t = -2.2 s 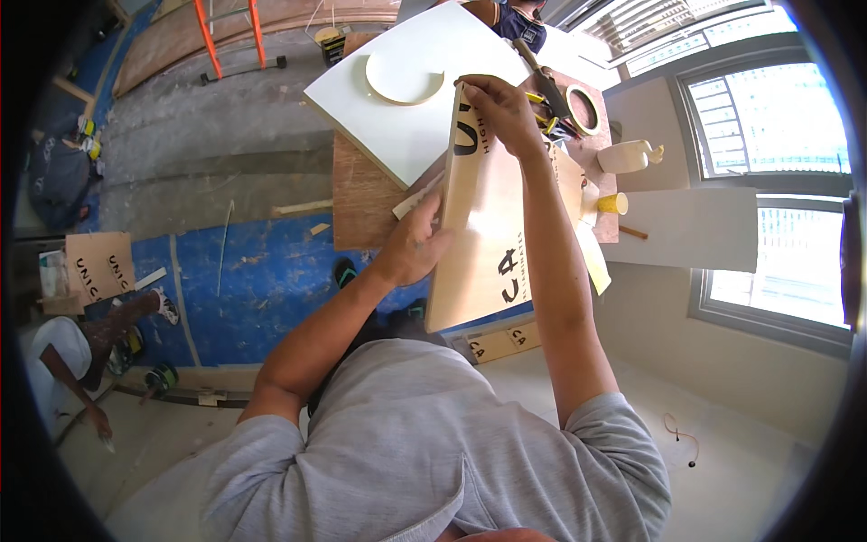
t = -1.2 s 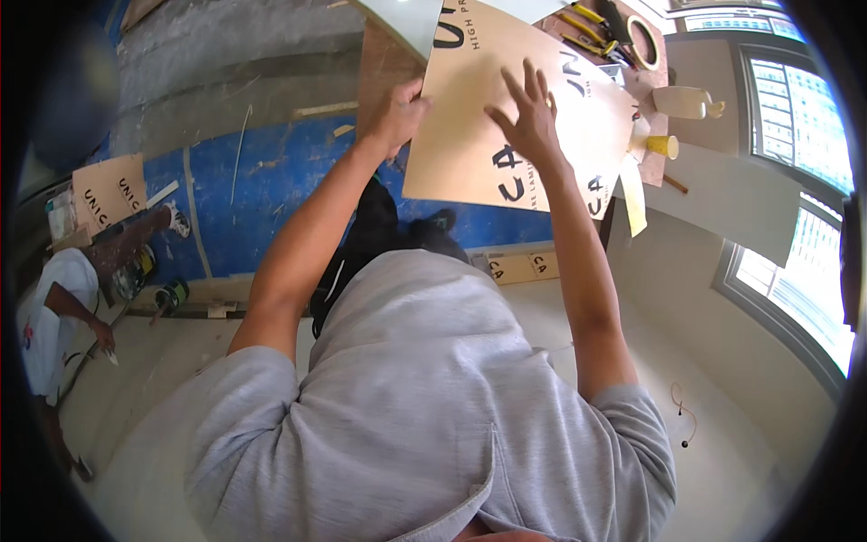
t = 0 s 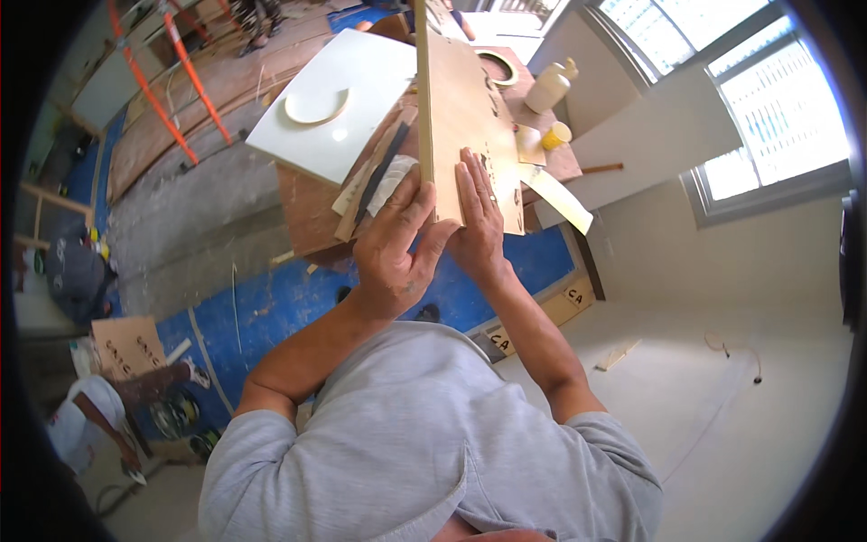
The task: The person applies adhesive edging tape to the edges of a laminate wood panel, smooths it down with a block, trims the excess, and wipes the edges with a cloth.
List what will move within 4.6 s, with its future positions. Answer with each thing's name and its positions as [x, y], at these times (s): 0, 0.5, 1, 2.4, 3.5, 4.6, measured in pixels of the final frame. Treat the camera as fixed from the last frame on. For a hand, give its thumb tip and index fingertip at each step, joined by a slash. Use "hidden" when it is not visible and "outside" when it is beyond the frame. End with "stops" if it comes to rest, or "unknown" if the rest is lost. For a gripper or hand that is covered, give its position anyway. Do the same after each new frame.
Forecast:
wood laminate panel with printed lettering: [463, 129] [540, 134] [559, 130] [585, 103] [610, 112] [594, 119]
long wooden sanding block with black sandpaper: [379, 169] [379, 169] [379, 169] [380, 143] [693, 212] [696, 212]
left hand: [450, 225]/[431, 183] [534, 245]/[554, 218] [551, 236]/[571, 213] [364, 189]/[341, 170] [600, 258]/[640, 205] [587, 268]/[639, 224]
right hand: [447, 207]/[460, 161] [511, 210]/[536, 172] [528, 207]/[555, 168] [576, 175]/[589, 164] [584, 186]/[616, 164] [567, 191]/[611, 168]

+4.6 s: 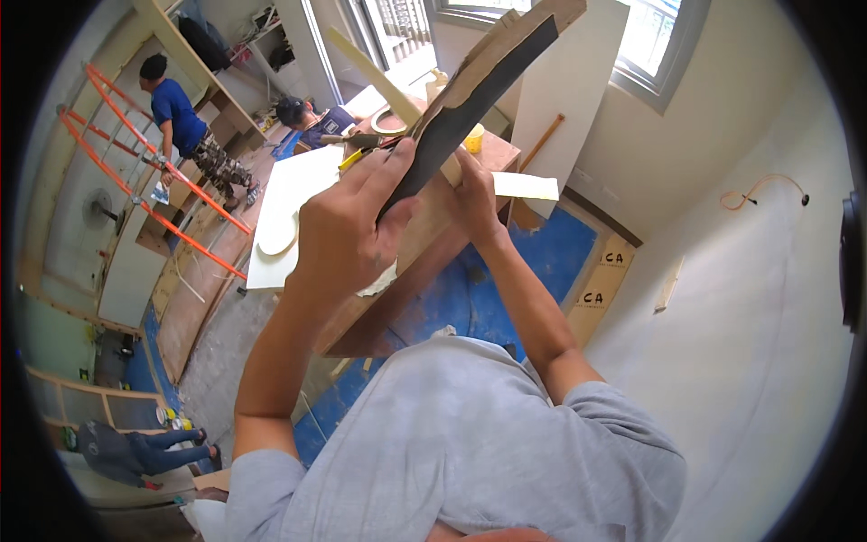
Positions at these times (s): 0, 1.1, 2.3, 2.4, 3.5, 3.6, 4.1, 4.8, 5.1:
wood laminate panel with printed lettering: [402, 108] [411, 109] [404, 96] [398, 93] [346, 225] [347, 227] [372, 231] [358, 197] [300, 170]
long wooden sanding block with black sandpaper: [474, 95] [399, 67] [487, 88] [461, 71] hidden hidden hidden hidden hidden
left hand: [413, 200]/[408, 146] [373, 159]/[362, 94] [410, 162]/[407, 114] [399, 150]/[393, 105] [289, 275]/[312, 266] [287, 271]/[308, 263] [312, 281]/[313, 276] [303, 314]/[315, 309] [326, 290]/[328, 277]
right hand: [432, 166]/[440, 126] [428, 163]/[437, 120] [436, 166]/[443, 130] [434, 167]/[441, 129] [359, 296]/[337, 277] [362, 299]/[340, 281] [418, 275]/[418, 262] [427, 174]/[422, 166] [377, 123]/[367, 109]

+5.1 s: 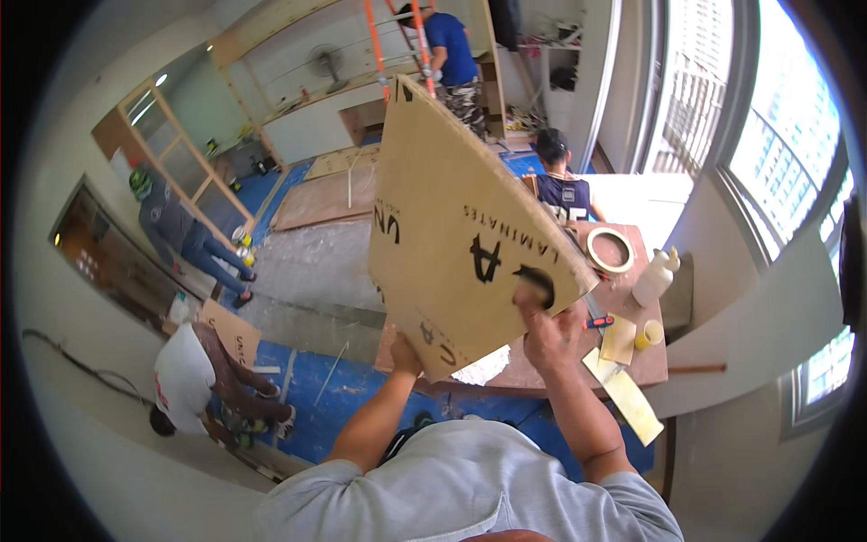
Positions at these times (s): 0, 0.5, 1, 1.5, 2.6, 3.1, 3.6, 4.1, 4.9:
wood laminate panel with printed lettering: [454, 230] [569, 240] [587, 291] [572, 271] [577, 281] [583, 305] [591, 321] [595, 328] [599, 334]
long wooden sanding block with black sandpaper: hidden [447, 329] [461, 321] [463, 304] stops
cream edging tape strip: [403, 260] [403, 260] [403, 260] [403, 260] [436, 225] [446, 95] [604, 158] [634, 186] [657, 228]
left hand: [402, 328]/[417, 319] [424, 367]/[415, 349] [427, 360]/[421, 336] [424, 333]/[418, 316] [435, 236]/[435, 232] [409, 91]/[466, 76] [634, 148]/[667, 152] [641, 173]/[668, 176] [611, 183]/[650, 189]
right hand: [519, 293]/[530, 261] [705, 157]/[724, 121] [709, 270]/[749, 246] [682, 313]/[694, 292] [670, 364]/[707, 347] [665, 353]/[720, 332] [673, 339]/[739, 338] [681, 329]/[725, 316] [685, 325]/[712, 312]

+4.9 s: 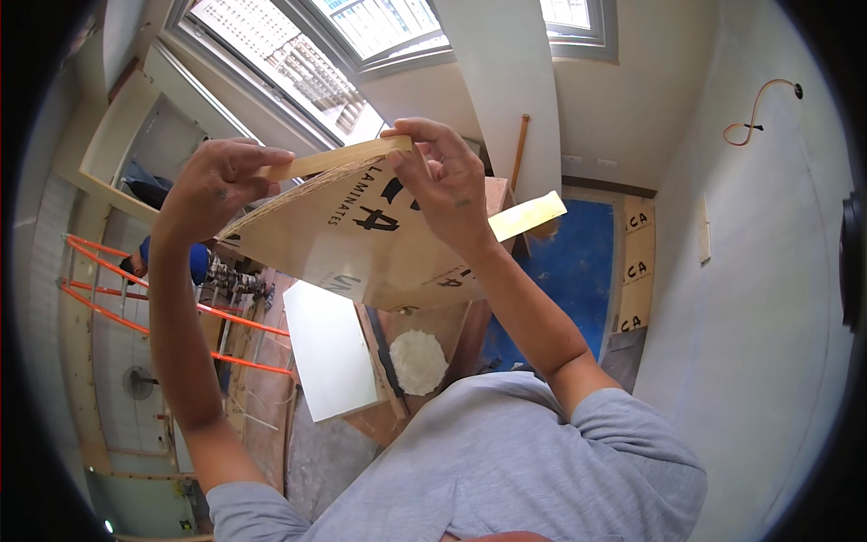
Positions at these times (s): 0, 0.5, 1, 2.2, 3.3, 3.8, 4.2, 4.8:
wood laminate panel with printed lettering: [373, 237] [366, 240] [365, 241] [364, 241] [371, 237] [351, 247] [352, 252] [344, 261]
cream edging tape strip: [291, 168] [307, 174] [314, 175] [318, 176] [321, 179] [315, 180] [318, 180] [310, 175]
left hand: [272, 188]/[289, 158] [288, 196]/[300, 165] [297, 192]/[309, 164] [301, 195]/[312, 172] [297, 201]/[311, 174] [296, 187]/[307, 168] [304, 192]/[306, 171] [304, 193]/[304, 171]
right hand: [391, 158]/[393, 129] [394, 164]/[397, 137] [396, 157]/[396, 136] [403, 163]/[415, 130] [392, 144]/[404, 119] [383, 150]/[392, 144] [369, 163]/[371, 154] [323, 184]/[327, 173]

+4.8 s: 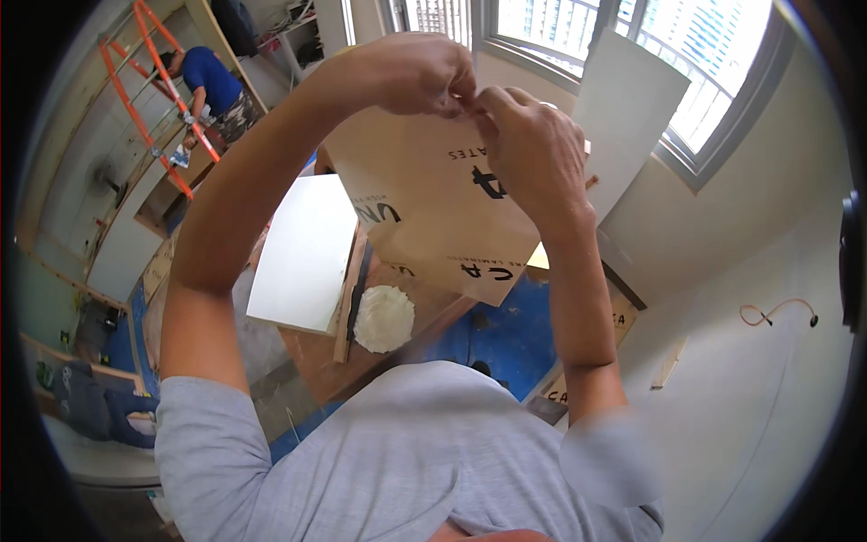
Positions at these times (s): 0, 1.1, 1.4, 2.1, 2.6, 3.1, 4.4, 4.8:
wood laminate panel with printed lettering: [440, 196] [431, 190] [428, 191] [421, 189] [415, 191] [404, 193] [435, 184] [436, 180]
cream edging tape strip: [467, 102] [429, 103] [426, 103] [411, 101] [503, 126] [361, 97] [437, 124] [442, 124]
left hand: [449, 111]/[459, 92] [370, 104]/[375, 93] [371, 106]/[375, 93] [371, 110]/[374, 100] [358, 111]/[364, 97] [314, 105]/[325, 92] [292, 115]/[305, 105] [336, 101]/[326, 103]
right hand: [484, 120]/[492, 114] [480, 119]/[490, 114] [485, 120]/[488, 115] [428, 111]/[440, 108] [377, 101]/[381, 93] [370, 108]/[365, 101] [324, 125]/[322, 114] [538, 172]/[591, 158]

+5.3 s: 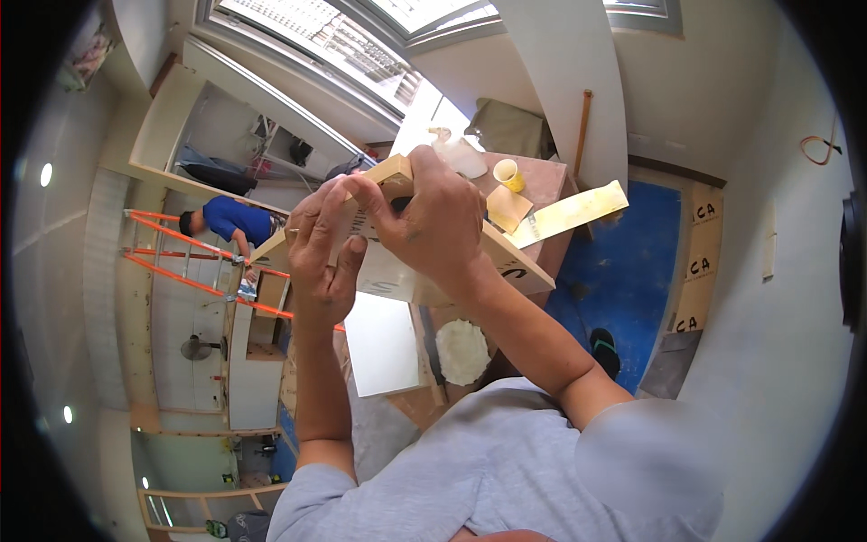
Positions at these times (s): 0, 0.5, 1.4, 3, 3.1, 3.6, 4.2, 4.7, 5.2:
wood laminate panel with printed lettering: [400, 244] [392, 245] [398, 232] [396, 210] [398, 210] [374, 229] [369, 262] [365, 272] [354, 274]
cream edging tape strip: [355, 187] [344, 194] [311, 206] [315, 201] [314, 201] [302, 203] [346, 184] [350, 179] [306, 211]
left hand: [360, 236]/[341, 187] [355, 212]/[351, 180] [363, 182]/[361, 156] [397, 192]/[387, 158] [395, 192]/[386, 159] [383, 191]/[375, 159] [341, 195]/[339, 185] [345, 193]/[342, 184] [299, 225]/[300, 219]
right hand: [351, 187]/[408, 188] [358, 180]/[402, 191] [378, 180]/[381, 133] [399, 211]/[414, 129] [403, 209]/[415, 128] [383, 197]/[376, 132] [392, 172]/[385, 156] [408, 159]/[403, 154] [340, 191]/[343, 182]

